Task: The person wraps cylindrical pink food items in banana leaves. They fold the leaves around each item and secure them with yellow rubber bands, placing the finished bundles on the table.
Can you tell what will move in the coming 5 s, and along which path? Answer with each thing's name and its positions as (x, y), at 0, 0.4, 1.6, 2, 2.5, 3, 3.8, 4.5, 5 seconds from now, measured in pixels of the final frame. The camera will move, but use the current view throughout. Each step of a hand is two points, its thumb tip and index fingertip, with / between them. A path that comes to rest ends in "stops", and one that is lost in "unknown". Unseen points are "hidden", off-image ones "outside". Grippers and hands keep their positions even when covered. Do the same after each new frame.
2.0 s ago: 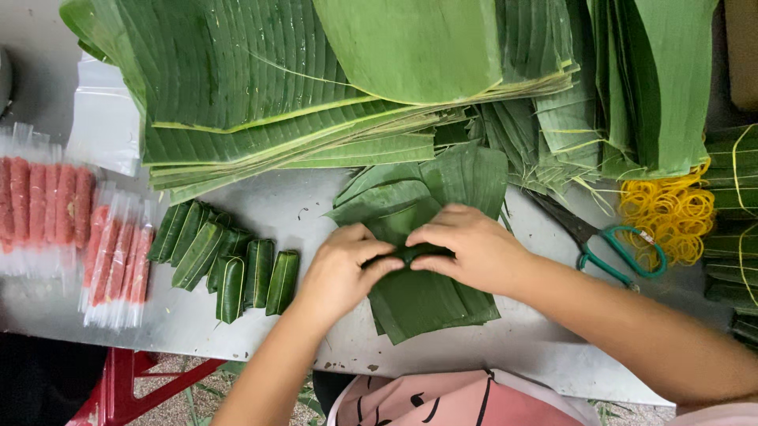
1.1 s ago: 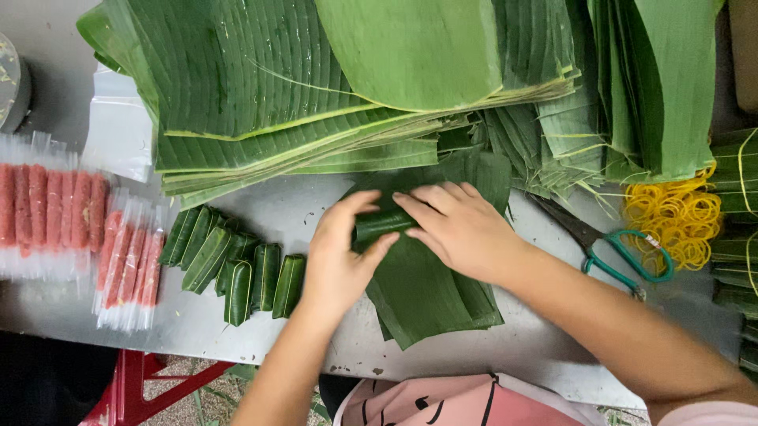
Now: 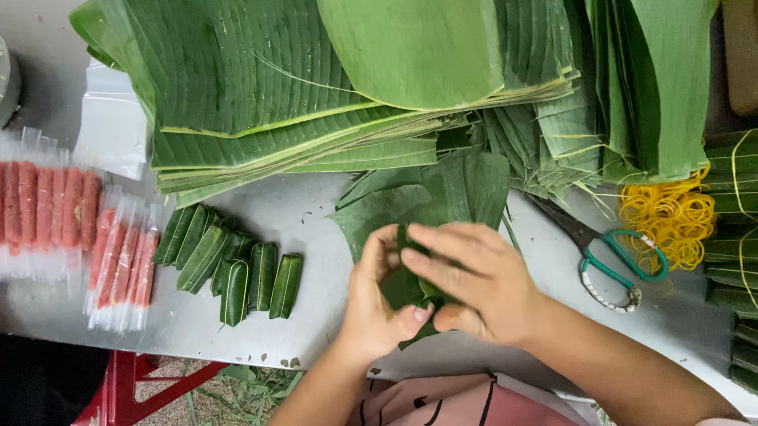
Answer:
rolled banana leaf bundle: (411, 272) hidden (477, 294) (469, 297) (459, 329) (411, 270) (409, 270) (256, 309) (203, 268)
long light green banana leaf: (413, 45) (413, 45) (413, 45) (413, 45) (413, 45) (413, 45) (413, 45) (413, 45) (365, 98)
yellow rubber band: hidden hidden hidden hidden (468, 260) (454, 266) (431, 274) (265, 305) hidden
left hand: (429, 310)/(410, 231) (407, 310)/(452, 270) (484, 339)/(449, 245) (475, 353)/(443, 241) (471, 400)/(442, 269) (407, 310)/(420, 239) (440, 313)/(383, 223) (282, 348)/(235, 261) (260, 256)/(289, 211)
right hand: (432, 334)/(412, 257) (421, 317)/(416, 295) (613, 224)/(625, 213) (671, 205)/(675, 207) (474, 263)/(471, 267) (425, 325)/(435, 308) (435, 313)/(407, 279) (454, 145)/(461, 140) (456, 210)/(458, 177)

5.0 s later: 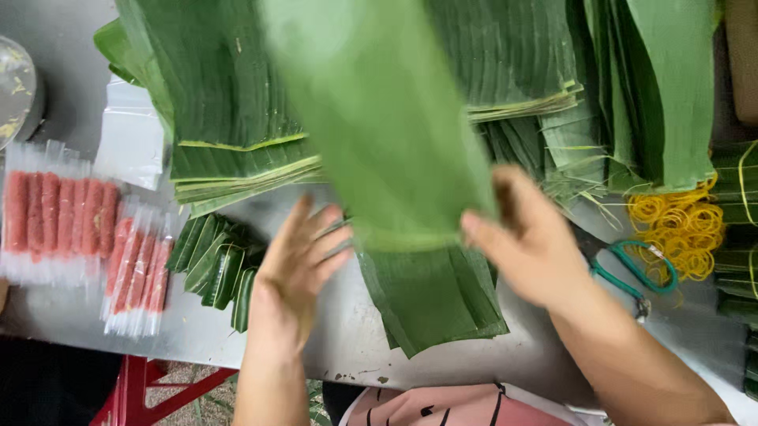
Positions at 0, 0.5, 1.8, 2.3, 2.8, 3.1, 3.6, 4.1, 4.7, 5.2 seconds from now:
long light green banana leaf: (379, 112) (331, 139) (308, 154) (189, 216) (150, 236) (214, 175) (406, 295) (413, 311) (403, 267) (398, 260)
narrow torn banana leaf strip: hidden hidden hidden (302, 286) (627, 200) (652, 117) hidden hidden hidden hidden
left hand: (276, 263)/(304, 220) (369, 257)/(364, 223) (371, 233)/(387, 222) (260, 233)/(263, 208) (182, 249)/(204, 217) (315, 237)/(289, 221) (382, 271)/(395, 262) (428, 317)/(425, 299) (128, 274)/(108, 266) (126, 288)/(97, 294)
right hand: (467, 222)/(469, 189) (448, 233)/(444, 224) (410, 253)/(414, 249) (470, 244)/(471, 214) (719, 141)/(680, 162) (492, 226)/(471, 233) (427, 245)/(406, 235) (428, 304)/(454, 285) (436, 336)/(402, 315) (403, 353)/(392, 302)

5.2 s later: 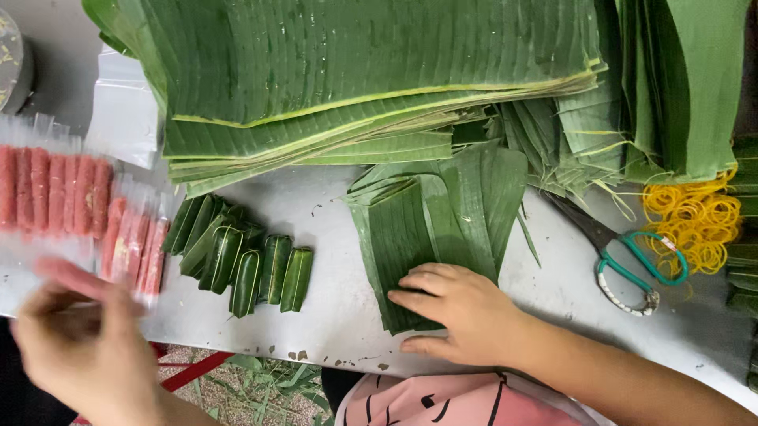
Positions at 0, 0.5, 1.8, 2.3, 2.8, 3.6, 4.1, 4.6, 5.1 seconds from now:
long light green banana leaf: (403, 252) (409, 256) (408, 248) (410, 247) (405, 243) (408, 249) (401, 225) (409, 271) (409, 269)
pink sausage in plastic sleeve: (78, 280) (413, 295) (428, 282) (424, 289) hidden hidden hidden hidden hidden
dark green cut banana leaf piece: (432, 243) (432, 243) (432, 243) (432, 243) (432, 243) (432, 243) (432, 243) (432, 243) (403, 237)
left hand: (121, 279)/(91, 285) (369, 298)/(376, 305) (411, 321)/(425, 288) (422, 326)/(426, 288) (422, 337)/(424, 301) (403, 280)/(401, 260) (416, 315)/(406, 287) (405, 323)/(403, 300) (407, 295)/(404, 272)
right hand: (408, 347)/(396, 295) (457, 286)/(465, 306) (453, 306)/(440, 289) (463, 220)/(470, 211) (416, 316)/(399, 271) (438, 276)/(418, 254) (432, 247)/(408, 215) (431, 310)/(422, 270) (427, 295)/(419, 264)

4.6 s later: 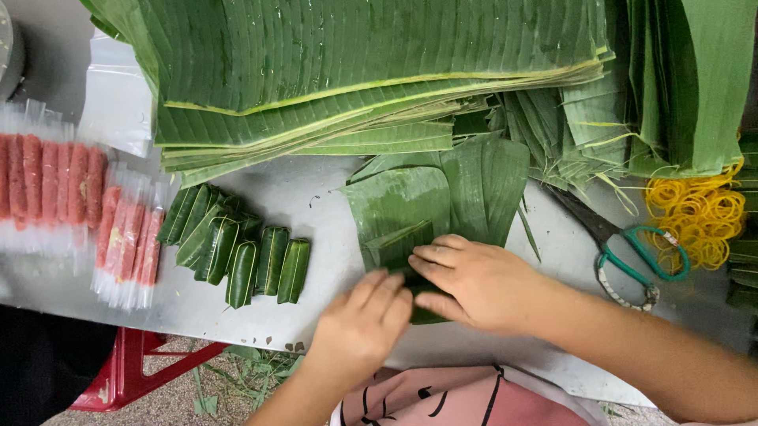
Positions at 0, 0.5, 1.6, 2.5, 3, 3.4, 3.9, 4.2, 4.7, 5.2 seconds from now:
long light green banana leaf: (406, 263) (407, 261) (394, 207) (397, 228) (446, 278) (426, 287) (439, 278) (446, 272) (498, 303) (493, 296)
dark green cut banana leaf piece: (405, 225) (404, 225) (394, 200) (397, 228) (446, 278) (427, 287) (440, 278) (446, 272) (498, 303) (494, 296)
left hand: (401, 315)/(400, 292) (404, 287)/(401, 264) (396, 228)/(385, 196) (424, 257)/(406, 215) (433, 336)/(420, 208) (434, 304)/(428, 224) (411, 302)/(480, 274) (461, 329)/(432, 225) (482, 339)/(494, 251) (497, 339)/(475, 236)
right hand: (427, 302)/(419, 262) (424, 287)/(417, 256) (416, 232)/(403, 197) (443, 279)/(432, 220) (467, 321)/(445, 235) (441, 323)/(422, 258) (431, 317)/(427, 282) (474, 278)/(458, 225) (503, 264)/(486, 257) (663, 221)/(679, 219)

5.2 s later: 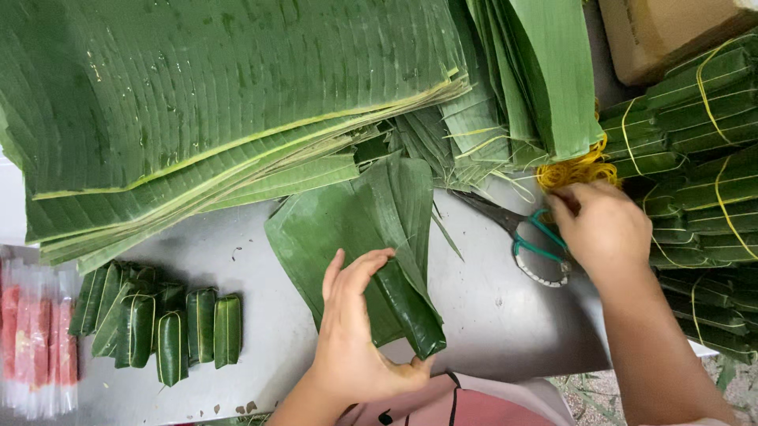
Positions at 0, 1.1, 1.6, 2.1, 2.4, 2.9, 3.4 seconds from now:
long light green banana leaf: (410, 308) (412, 342) (365, 293) (374, 310) (366, 278) (355, 377) hidden
yellow rubber band: hidden (432, 257) (408, 274) (385, 289) (374, 272) (356, 376) hidden
dark green cut banana leaf piece: (410, 308) (412, 342) (365, 293) (374, 310) (366, 278) (355, 377) hidden
left hand: (427, 346)/(378, 257) (431, 411)/(388, 275) (358, 334)/(373, 251) (408, 325)/(323, 285) (402, 319)/(322, 241) outside/(328, 308) (195, 350)/(90, 311)
right hand: (550, 200)/(563, 195) (461, 239)/(459, 251) (390, 343)/(393, 327) (399, 285)/(383, 231) (400, 326)/(377, 285) (364, 306)/(365, 319) (252, 339)/(256, 304)

